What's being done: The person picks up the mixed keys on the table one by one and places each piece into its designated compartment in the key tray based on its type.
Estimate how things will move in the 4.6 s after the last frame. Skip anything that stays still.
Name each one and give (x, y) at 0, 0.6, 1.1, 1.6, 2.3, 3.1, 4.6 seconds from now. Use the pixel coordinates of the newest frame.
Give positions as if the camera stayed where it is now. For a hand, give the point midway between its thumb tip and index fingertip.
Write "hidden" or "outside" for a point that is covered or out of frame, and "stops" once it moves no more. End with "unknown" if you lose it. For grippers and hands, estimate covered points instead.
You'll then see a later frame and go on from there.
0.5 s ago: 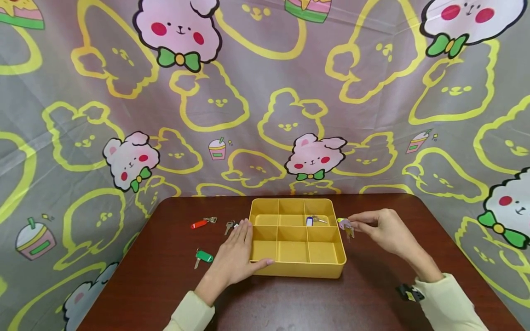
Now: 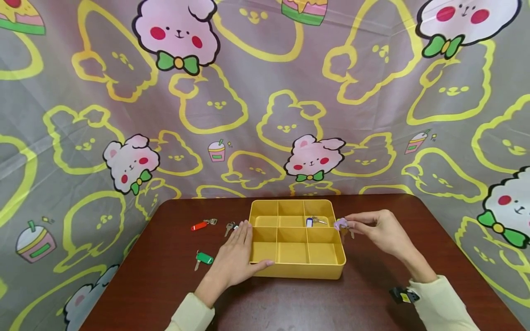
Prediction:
key with lilac tag: (341, 225) (336, 221) (330, 220) (325, 222) (322, 224) (318, 228) (317, 251)
right hand: (347, 224) (342, 220) (337, 218) (330, 219) (325, 221) (321, 224) (319, 228)

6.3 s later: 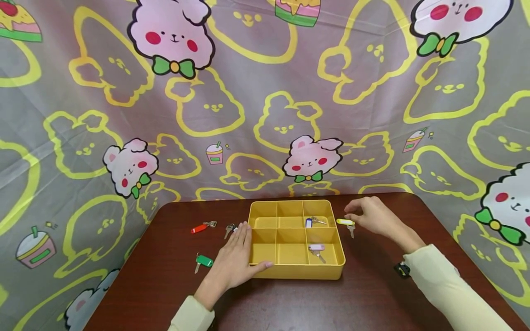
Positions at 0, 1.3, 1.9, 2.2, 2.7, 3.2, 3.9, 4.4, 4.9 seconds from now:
right hand: (346, 215) (348, 219) (350, 228) (351, 229) (352, 230) (352, 229) (353, 228) (351, 222) (346, 215)

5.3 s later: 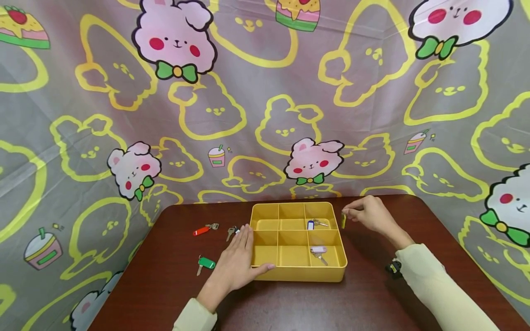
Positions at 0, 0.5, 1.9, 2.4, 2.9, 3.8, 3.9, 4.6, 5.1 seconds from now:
key with yellow tag: (344, 219) (344, 215) (334, 208) (328, 206) (322, 203) (303, 202) (301, 202) (294, 204) (291, 207)
right hand: (345, 213) (347, 207) (337, 198) (330, 195) (323, 192) (304, 190) (302, 190) (296, 194) (292, 197)

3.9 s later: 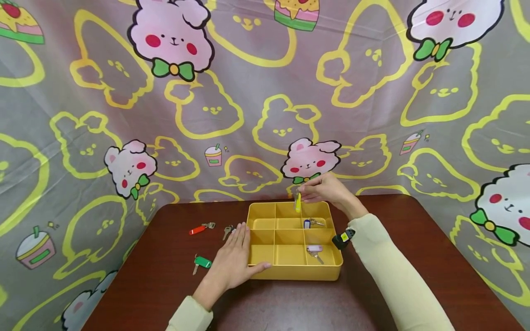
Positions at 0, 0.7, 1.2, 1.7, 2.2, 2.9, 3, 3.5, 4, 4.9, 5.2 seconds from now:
key with yellow tag: (298, 201) (291, 203) (288, 206) (285, 208) (288, 221) stops
right hand: (299, 190) (292, 193) (288, 196) (285, 198) (282, 198) (281, 198) (281, 198) (284, 198) (286, 200) (296, 210) (295, 216)

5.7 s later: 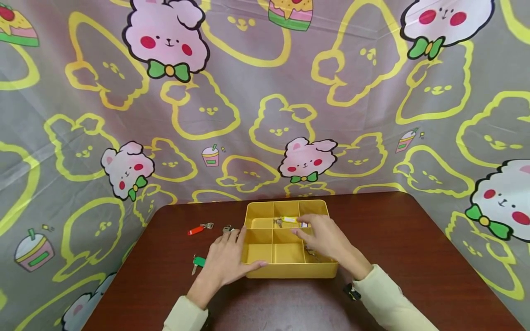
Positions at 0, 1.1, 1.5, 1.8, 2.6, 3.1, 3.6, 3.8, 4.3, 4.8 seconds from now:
left hand: (255, 244) (238, 246) (231, 247) (228, 249) (228, 254) (232, 255) (235, 256) (236, 257) (239, 259) (240, 262)
right hand: (294, 227) (307, 234) (312, 238) (315, 238) unknown

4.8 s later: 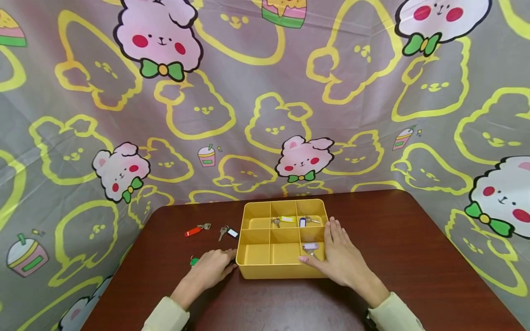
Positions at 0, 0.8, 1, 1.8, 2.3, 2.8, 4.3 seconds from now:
key with black tag: hidden hidden hidden hidden hidden (215, 261) (220, 247)
left hand: (237, 263) (231, 266) (231, 266) (230, 268) (222, 264) (211, 257) (215, 241)

